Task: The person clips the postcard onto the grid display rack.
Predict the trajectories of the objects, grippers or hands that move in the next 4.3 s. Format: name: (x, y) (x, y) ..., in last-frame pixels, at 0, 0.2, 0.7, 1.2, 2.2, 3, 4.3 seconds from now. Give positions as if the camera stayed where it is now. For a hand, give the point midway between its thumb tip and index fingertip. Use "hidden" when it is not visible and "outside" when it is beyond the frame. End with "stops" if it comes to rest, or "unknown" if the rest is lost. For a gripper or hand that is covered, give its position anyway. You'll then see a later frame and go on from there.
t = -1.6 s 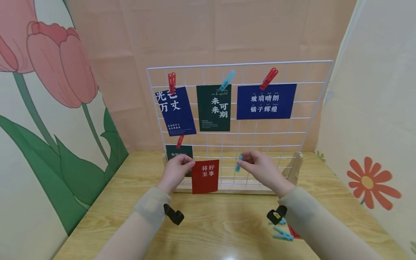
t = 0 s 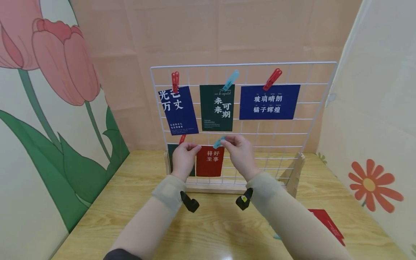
red postcard reading 不畏风雨 无惧险阻: (324, 223) (324, 223) (324, 223) (324, 223) (324, 223) (324, 223) (313, 223)
left hand: (206, 146) (206, 146) (206, 147) (206, 146) (205, 153) (233, 180) (276, 225)
right hand: (229, 139) (228, 139) (224, 140) (221, 139) (231, 148) (269, 175) (317, 211)

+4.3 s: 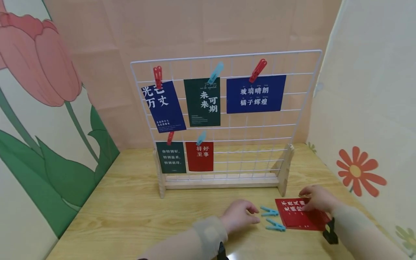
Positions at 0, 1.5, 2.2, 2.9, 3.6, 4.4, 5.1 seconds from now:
red postcard reading 不畏风雨 无惧险阻: (301, 214) (303, 212) (308, 203) (272, 189) (240, 214) (236, 224) (238, 224)
light blue clothespin: (276, 226) (270, 221) (258, 209) (238, 193) (212, 191) (212, 194) (213, 195)
left hand: (267, 217) (277, 221) (263, 206) (244, 189) (217, 186) (217, 189) (219, 190)
right hand: (307, 201) (308, 201) (320, 193) (288, 182) (259, 211) (256, 217) (250, 207)

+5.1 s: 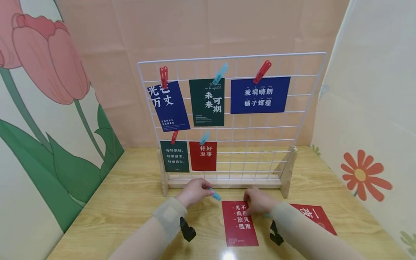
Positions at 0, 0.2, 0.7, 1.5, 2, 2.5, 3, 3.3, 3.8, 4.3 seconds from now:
red postcard reading 不畏风雨 无惧险阻: (240, 223) (240, 223) (239, 219) (241, 185) (238, 167) (237, 158) stops
light blue clothespin: (215, 195) (216, 195) (217, 193) (222, 176) (226, 154) (226, 142) (226, 139) (225, 138) (228, 140) (229, 140)
left hand: (221, 190) (221, 190) (222, 189) (228, 171) (232, 151) (233, 139) (233, 137) (233, 135) (236, 135) (237, 136)
right hand: (252, 207) (253, 208) (253, 200) (261, 169) (259, 152) (257, 144) stops

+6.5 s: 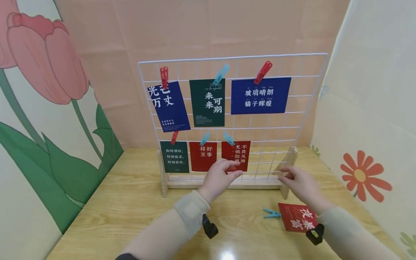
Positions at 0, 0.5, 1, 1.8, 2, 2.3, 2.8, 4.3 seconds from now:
red postcard reading 一夜暴富: (301, 218) (301, 218) (307, 218) (302, 230) (297, 234) (289, 235) (278, 236) (276, 234)
light blue clothespin: (272, 214) (272, 214) (272, 214) (272, 214) (272, 214) (269, 220) (259, 221) (250, 214)
left hand: (249, 168) (257, 181) (261, 189) (271, 211) (273, 216) (273, 219) (264, 219) (252, 214)
right hand: (286, 174) (309, 189) (324, 206) (310, 215) (304, 217) (291, 217) (279, 215) (293, 221)

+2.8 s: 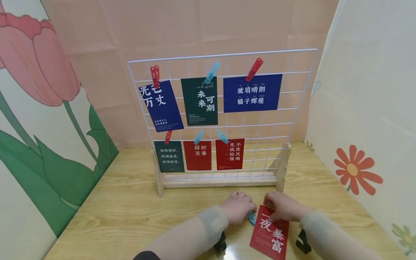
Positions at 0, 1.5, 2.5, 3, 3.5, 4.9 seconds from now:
red postcard reading 一夜暴富: (270, 233) (268, 231) (273, 206) (270, 191) (270, 176) (263, 155)
light blue clothespin: (252, 218) (243, 212) (245, 193) (250, 181) (250, 170) (253, 137)
left hand: (260, 216) (248, 211) (251, 191) (256, 179) (256, 168) (259, 137)
right hand: (274, 212) (288, 216) (291, 186) (289, 174) (291, 158) (283, 139)

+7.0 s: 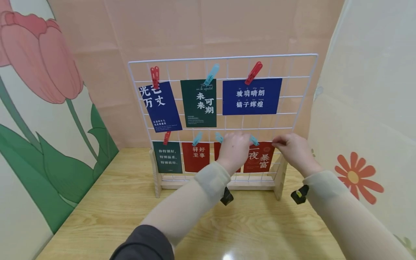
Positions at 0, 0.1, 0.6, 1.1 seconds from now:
left hand: (261, 143) (260, 144) (251, 153) (241, 164)

